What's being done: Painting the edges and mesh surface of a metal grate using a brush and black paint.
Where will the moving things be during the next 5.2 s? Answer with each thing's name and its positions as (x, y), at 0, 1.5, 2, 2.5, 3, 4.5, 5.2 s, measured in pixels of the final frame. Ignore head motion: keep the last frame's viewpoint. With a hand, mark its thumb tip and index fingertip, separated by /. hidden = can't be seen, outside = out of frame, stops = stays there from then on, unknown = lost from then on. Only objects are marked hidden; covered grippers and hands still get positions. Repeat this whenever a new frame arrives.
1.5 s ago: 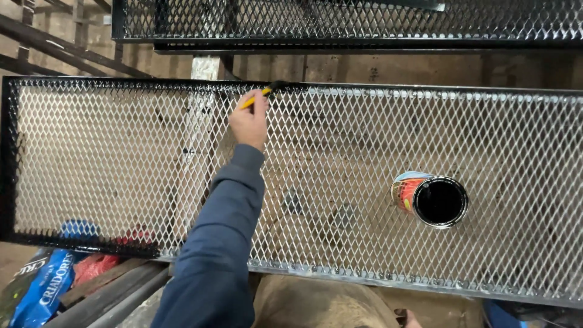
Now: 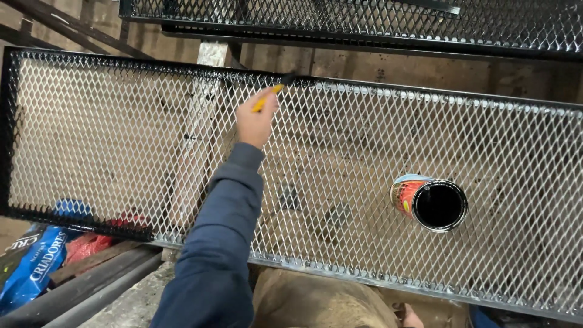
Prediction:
yellow-handled paintbrush: (274, 91) (305, 98) (316, 101) (301, 98) (435, 186) (455, 186) (310, 118)
left hand: (271, 96)/(272, 86) (300, 100)/(301, 94) (314, 101)/(311, 97) (307, 98)/(300, 101) (431, 199)/(436, 183) (459, 192)/(456, 183) (293, 117)/(300, 119)
right hand: (395, 314)/(395, 302) (393, 308)/(392, 301) (404, 298)/(398, 297) (391, 308)/(395, 301) (379, 301)/(388, 294) (386, 299)/(379, 297) (387, 299)/(393, 297)

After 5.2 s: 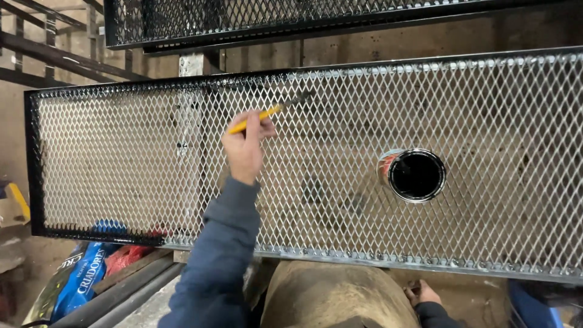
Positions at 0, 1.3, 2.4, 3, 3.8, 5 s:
yellow-handled paintbrush: (271, 112) (293, 76) (271, 76) (268, 87) (270, 86) (291, 69)
left hand: (252, 113)/(262, 114) (302, 72)/(296, 72) (280, 71)/(274, 75) (269, 96)/(268, 85) (274, 84)/(274, 79) (299, 71)/(291, 72)
right hand: (404, 287)/(411, 284) (408, 312)/(404, 297) (411, 298)/(400, 297) (407, 306)/(401, 295) (405, 296)/(409, 292) (401, 293)/(403, 285)

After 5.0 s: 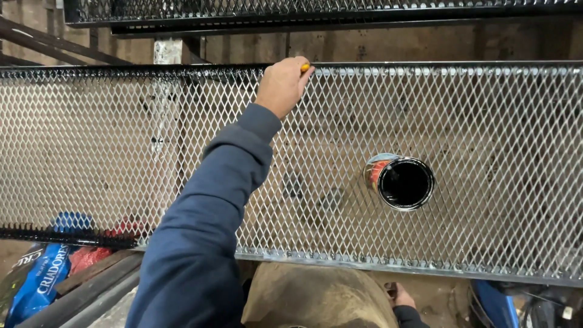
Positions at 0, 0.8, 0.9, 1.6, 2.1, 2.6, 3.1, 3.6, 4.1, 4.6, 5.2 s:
yellow-handled paintbrush: (305, 67) (254, 95) (245, 94) (287, 84) (300, 71) (299, 89) (303, 93) (232, 78) (323, 122) (378, 169) (381, 157)
left hand: (313, 70)/(304, 70) (259, 98)/(254, 86) (254, 100)/(245, 87) (276, 86)/(278, 75) (306, 68)/(301, 68) (297, 86)/(293, 87) (306, 93)/(301, 88) (234, 82)/(233, 82) (316, 134)/(317, 117) (377, 173)/(388, 159) (383, 163)/(385, 154)
right hand: (384, 291)/(387, 283) (389, 298)/(387, 286) (392, 295)/(390, 285) (389, 294)/(389, 284) (389, 293)/(390, 284) (388, 297)/(390, 287) (403, 284)/(396, 286) (398, 287)/(402, 284) (402, 292)/(403, 290) (404, 275)/(405, 274) (397, 281)/(398, 279)

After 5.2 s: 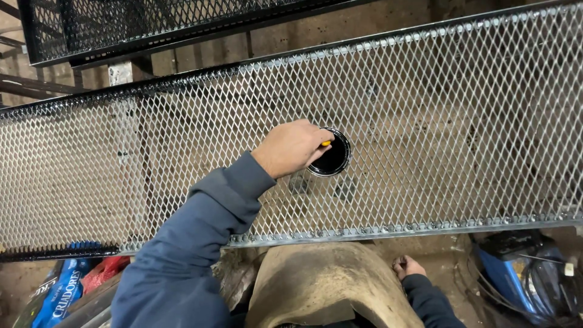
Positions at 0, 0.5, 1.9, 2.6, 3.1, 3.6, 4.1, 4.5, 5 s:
yellow-handled paintbrush: (326, 143) (327, 143) (229, 72) (252, 64) (254, 64) (246, 88) (225, 84) (233, 76) (250, 66)
left hand: (329, 148)/(330, 139) (328, 148)/(330, 139) (232, 67)/(229, 67) (259, 60)/(253, 61) (262, 60)/(256, 62) (253, 93)/(247, 83) (224, 88)/(223, 81) (237, 73)/(234, 72) (257, 65)/(251, 68)
right hand: (395, 264)/(396, 261) (396, 265)/(398, 261) (407, 277)/(408, 274) (411, 275)/(406, 274) (400, 279)/(400, 275) (401, 277)/(403, 273) stops

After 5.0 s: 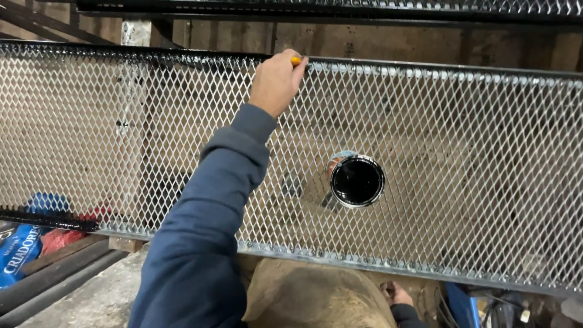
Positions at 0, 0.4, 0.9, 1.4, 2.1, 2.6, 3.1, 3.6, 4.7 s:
yellow-handled paintbrush: (297, 60) (270, 73) (262, 74) (279, 83) (281, 69) (297, 79) (277, 79) (265, 79) (253, 69)
left hand: (305, 61)/(296, 62) (275, 67)/(272, 66) (263, 69)/(260, 69) (284, 87)/(281, 78) (287, 68)/(283, 65) (304, 77)/(299, 72) (280, 79)/(276, 71) (263, 85)/(260, 75) (258, 66)/(255, 68)

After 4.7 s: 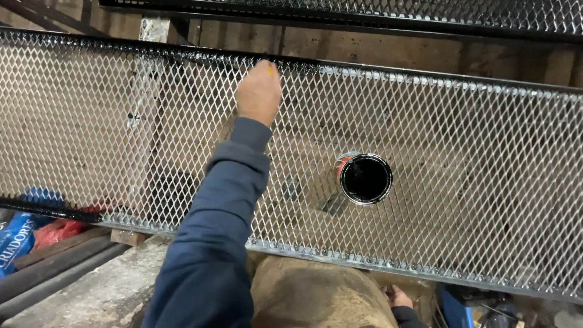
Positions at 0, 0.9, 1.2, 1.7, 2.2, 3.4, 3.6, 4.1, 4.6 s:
yellow-handled paintbrush: (271, 69) (378, 163) (378, 156) (373, 152) (358, 147) (336, 61) (344, 62) (350, 59) (327, 73)
left hand: (276, 66)/(273, 68) (383, 167)/(377, 162) (381, 160)/(378, 153) (375, 157)/(374, 148) (354, 147)/(357, 141) (344, 59)/(336, 59) (352, 61)/(345, 60) (361, 59)/(353, 57) (331, 78)/(328, 68)
right hand: (382, 290)/(385, 287) (370, 282)/(378, 274) (369, 283)/(372, 281) (371, 283)/(375, 281) (371, 284)/(374, 282) (361, 300)/(363, 296) (362, 298)/(362, 295) (361, 297)/(365, 295) (365, 291)/(367, 289)

